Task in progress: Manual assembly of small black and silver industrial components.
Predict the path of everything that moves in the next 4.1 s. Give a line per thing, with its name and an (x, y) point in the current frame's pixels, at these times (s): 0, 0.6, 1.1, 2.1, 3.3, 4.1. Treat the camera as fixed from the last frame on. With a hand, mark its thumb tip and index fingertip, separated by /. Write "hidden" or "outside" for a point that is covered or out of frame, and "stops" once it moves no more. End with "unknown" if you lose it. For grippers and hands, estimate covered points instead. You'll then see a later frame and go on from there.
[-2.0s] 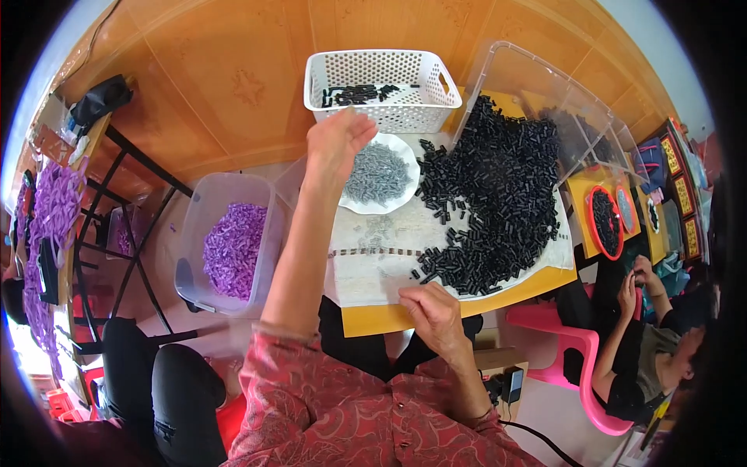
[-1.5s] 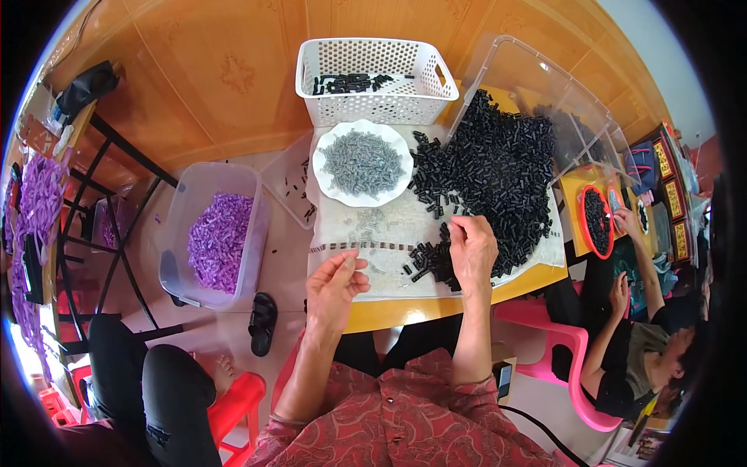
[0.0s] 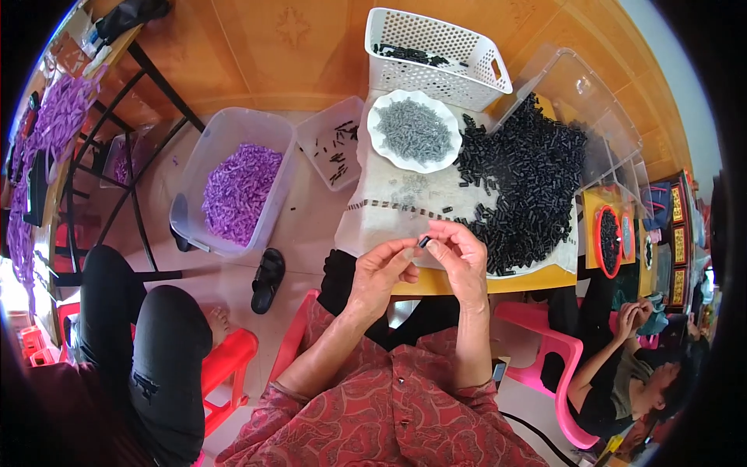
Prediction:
small black plastic piece: (424, 242) (411, 252) (427, 255) (400, 244) (408, 258) hidden
left hand: (407, 251)/(415, 243) (400, 250)/(405, 241) (409, 263)/(420, 249) (389, 245)/(399, 229) (396, 258)/(406, 243) (401, 258)/(411, 248)
right hand: (431, 244)/(431, 224) (421, 255)/(419, 245) (432, 259)/(432, 249) (436, 198)/(437, 198) (419, 268)/(423, 267) (417, 265)/(423, 268)

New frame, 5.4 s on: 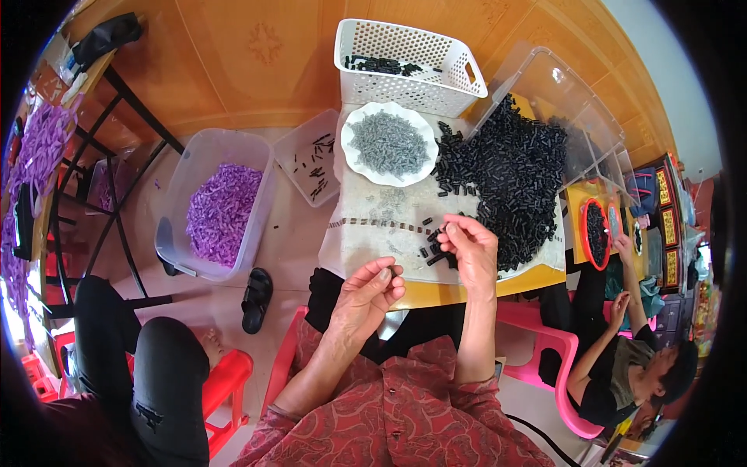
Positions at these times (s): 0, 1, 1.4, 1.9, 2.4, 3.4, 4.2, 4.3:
small black plastic piece: (391, 272) (392, 271) (393, 271) (398, 273) (397, 275) (398, 283) (404, 287) (404, 287)
small black plastic insert: (444, 228) (403, 281) (401, 281) (403, 281) (401, 282) hidden hidden hidden
left hand: (382, 272)/(390, 259) (381, 274)/(387, 258) (384, 275)/(389, 260) (389, 279)/(396, 263) (389, 281)/(393, 265) (388, 282)/(396, 262) (401, 305)/(400, 265) (401, 305)/(400, 265)
right hand: (451, 225)/(447, 218) (406, 290)/(411, 279) (403, 290)/(409, 281) (406, 290)/(412, 285) (404, 290)/(411, 286) (397, 296)/(411, 269) (399, 298)/(410, 277) (399, 298)/(410, 277)

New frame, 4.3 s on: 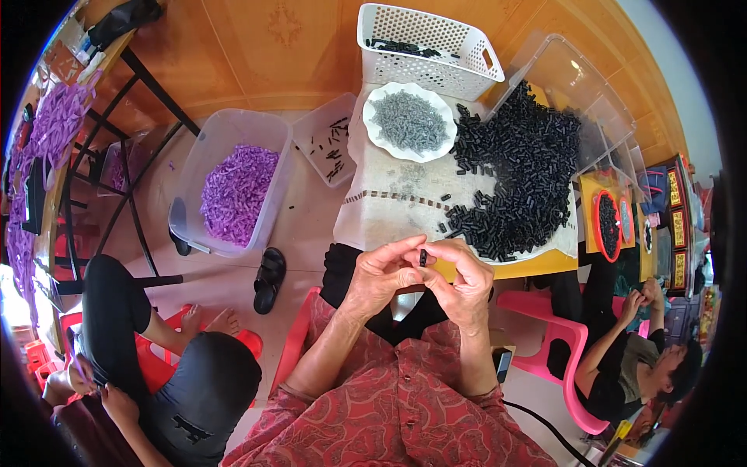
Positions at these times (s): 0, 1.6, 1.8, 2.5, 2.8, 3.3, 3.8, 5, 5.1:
small black plastic piece: (424, 258) (418, 53) hidden hidden hidden hidden hidden hidden hidden
small black plastic piece: hidden hidden hidden hidden hidden hidden (445, 224) (418, 242) (419, 243)
left hand: (420, 277)/(420, 237) (417, 55)/(422, 63) (417, 40)/(421, 47) (404, 215)/(407, 210) (417, 223)/(417, 217) (436, 204)/(441, 197) (440, 226)/(443, 218) (407, 243)/(413, 226) (408, 245)/(414, 227)
right hand: (419, 269)/(431, 247) (428, 256)/(429, 246) (432, 255)/(433, 245) (438, 190)/(441, 186) (466, 198)/(469, 197) (474, 225)/(477, 217) (472, 235)/(472, 225) (433, 253)/(435, 244) (432, 253)/(434, 244)

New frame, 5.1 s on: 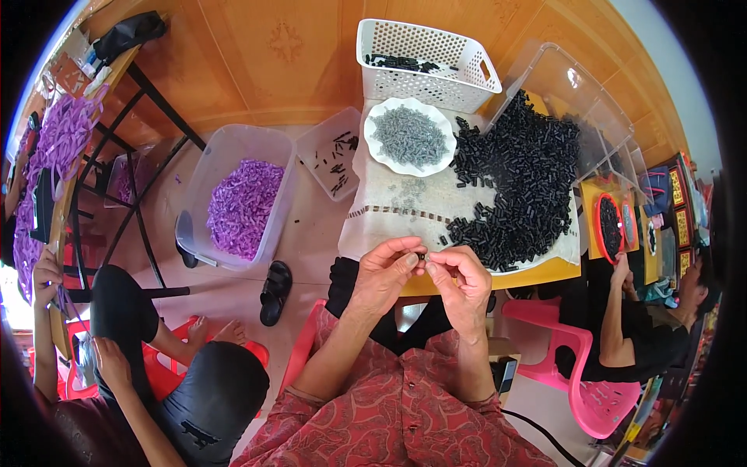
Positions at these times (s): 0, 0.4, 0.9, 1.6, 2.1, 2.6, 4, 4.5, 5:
small black plastic insert: hidden hidden hidden hidden hidden hidden hidden (454, 223) (440, 251)
left hand: (409, 257)/(415, 240) (415, 263)/(420, 246) (421, 268)/(426, 253) (412, 261)/(418, 246) (408, 258)/(416, 246) (408, 256)/(415, 245) (415, 262)/(417, 239) (409, 257)/(414, 238) (406, 252)/(414, 240)
right hand: (433, 265)/(434, 256) (433, 269)/(434, 260) (434, 275)/(437, 268) (436, 268)/(438, 258) (435, 264)/(441, 250) (426, 267)/(427, 254) (488, 191)/(489, 186) (465, 223)/(460, 215) (448, 254)/(445, 244)

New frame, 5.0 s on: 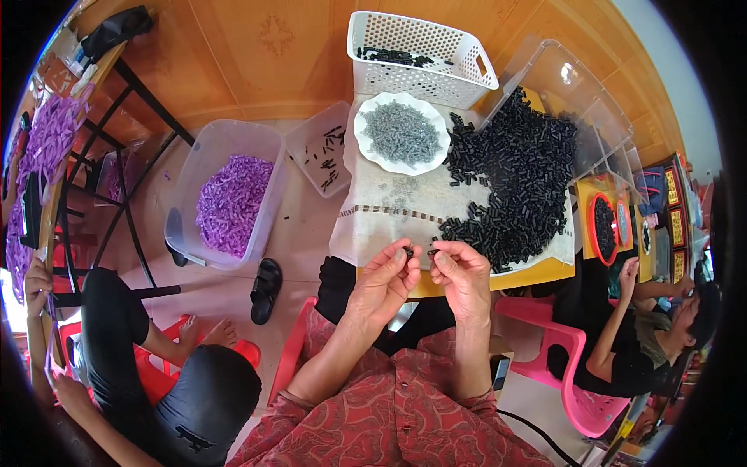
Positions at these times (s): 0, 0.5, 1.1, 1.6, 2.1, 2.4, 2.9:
small black plastic piece: (409, 252) (408, 252) (410, 253) (410, 255) (415, 265) stops
small black plastic insert: (432, 252) (416, 259) (416, 258) hidden hidden hidden hidden
left hand: (396, 254)/(405, 241) (399, 253)/(405, 239) (400, 258)/(407, 240) (403, 260)/(406, 243) (406, 264)/(414, 248) (410, 264)/(418, 244) (411, 267)/(420, 250)
right hand: (440, 256)/(437, 245) (423, 267)/(421, 256) (418, 267)/(423, 258) (417, 267)/(421, 259) (419, 277)/(432, 256) (415, 282)/(427, 249) (417, 282)/(424, 248)

